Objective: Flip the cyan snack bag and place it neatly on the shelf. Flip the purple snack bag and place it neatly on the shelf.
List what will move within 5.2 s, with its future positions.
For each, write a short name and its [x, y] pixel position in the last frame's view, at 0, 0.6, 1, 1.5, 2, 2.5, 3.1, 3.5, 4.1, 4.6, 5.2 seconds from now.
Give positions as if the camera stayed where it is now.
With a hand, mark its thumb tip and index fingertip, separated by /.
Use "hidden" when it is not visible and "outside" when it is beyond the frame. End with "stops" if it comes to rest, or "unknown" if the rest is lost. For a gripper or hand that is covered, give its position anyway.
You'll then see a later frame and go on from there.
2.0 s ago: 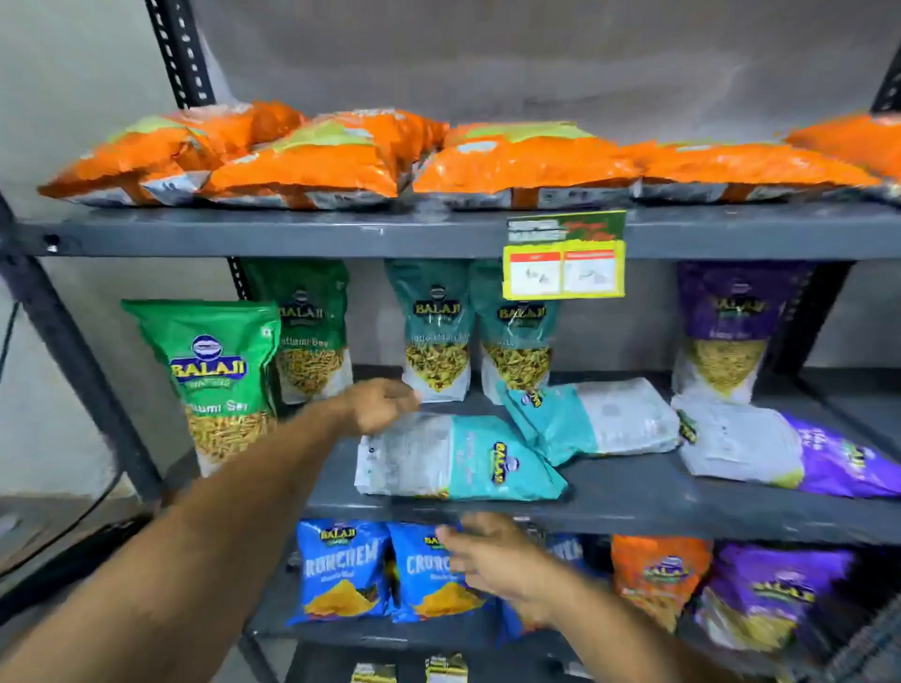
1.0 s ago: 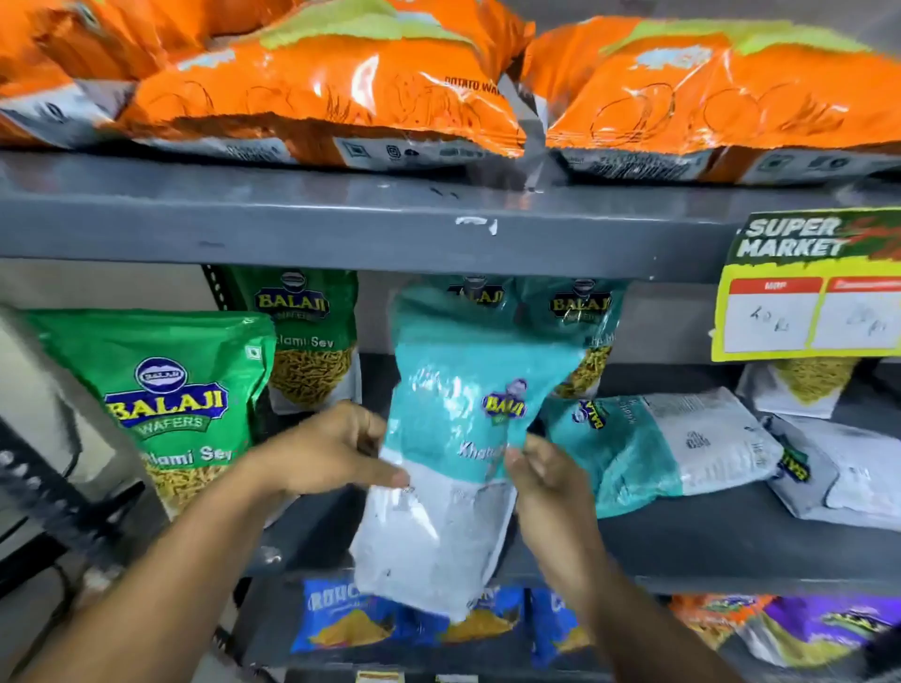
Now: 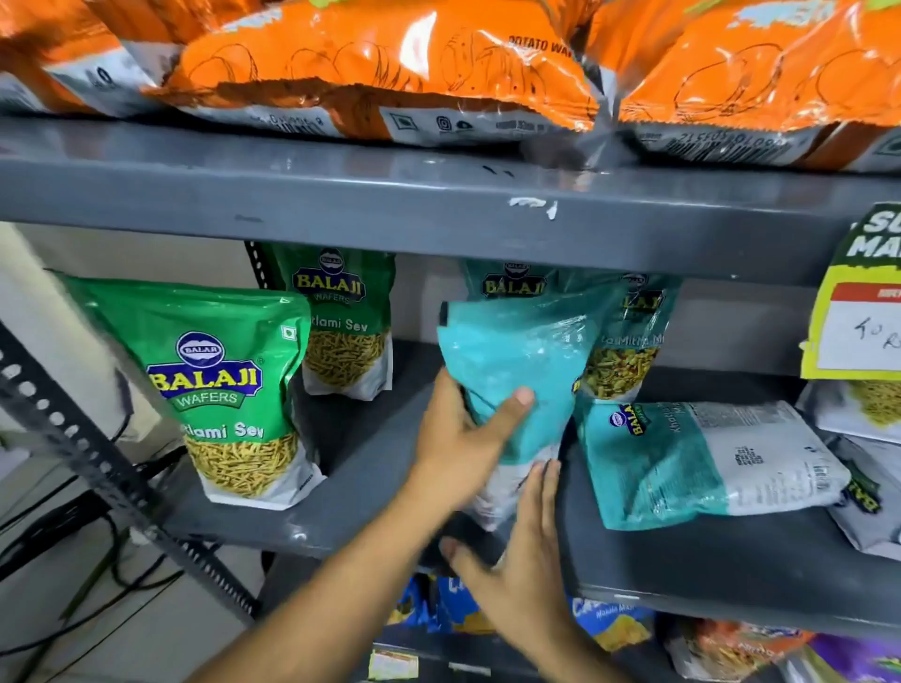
cyan Balaji snack bag: [517, 394] [516, 391] [481, 407] stops
cyan Balaji snack bag: [708, 459] [708, 459] [708, 459] [703, 460] [743, 413] [750, 421] [685, 426] [690, 416] stops
purple Balaji snack bag: [870, 493] [870, 493] [870, 493] [870, 493] [870, 493] [870, 493] [870, 493] [870, 493] outside outside outside
left hand: [528, 391]/[498, 361] [470, 481]/[456, 413] [501, 542]/[478, 515] [672, 502]/[685, 503] [653, 364]/[676, 366] [696, 415]/[697, 438] [663, 502]/[596, 433] [717, 570]/[691, 557] [900, 434]/[864, 448] outside outside
right hand: [444, 541]/[534, 453] [518, 468]/[516, 434] [642, 396]/[631, 381] [697, 408]/[687, 408] [781, 412]/[769, 420] [665, 538]/[726, 469] [692, 495]/[673, 455] [756, 490]/[742, 446] outside outside outside

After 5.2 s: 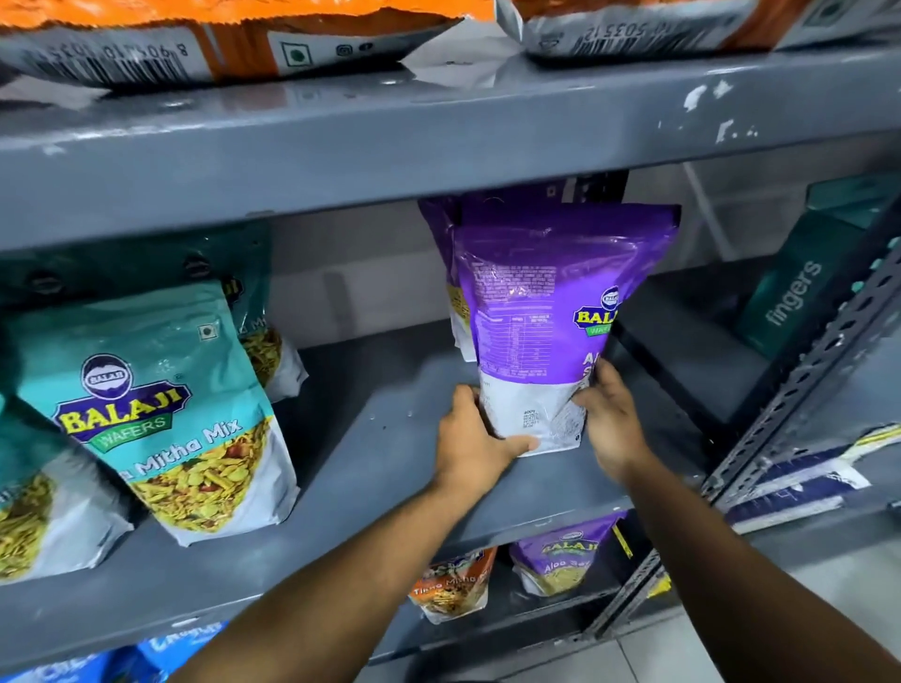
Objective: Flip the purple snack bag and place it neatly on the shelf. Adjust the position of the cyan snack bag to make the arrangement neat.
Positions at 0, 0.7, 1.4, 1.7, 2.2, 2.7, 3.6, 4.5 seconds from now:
cyan Balaji snack bag: [162, 415] [162, 415] [162, 415] [162, 415] [162, 415] [162, 415] [182, 422] [141, 432]
purple Balaji snack bag: [546, 327] [534, 334] [526, 312] [533, 318] [564, 337] [562, 336] [554, 368] [554, 368]
left hand: [541, 441]/[488, 402] [508, 401]/[499, 358] [509, 418]/[479, 360] [516, 425]/[501, 380] [549, 451]/[515, 402] [552, 455]/[519, 399] [197, 513]/[170, 449] [124, 553]/[100, 509]
right hand: [571, 402]/[562, 360] [526, 416]/[551, 383] [581, 375]/[577, 344] [577, 367]/[560, 367] [608, 388]/[583, 378] [608, 384]/[598, 367] [257, 516]/[278, 443] [237, 522]/[223, 483]

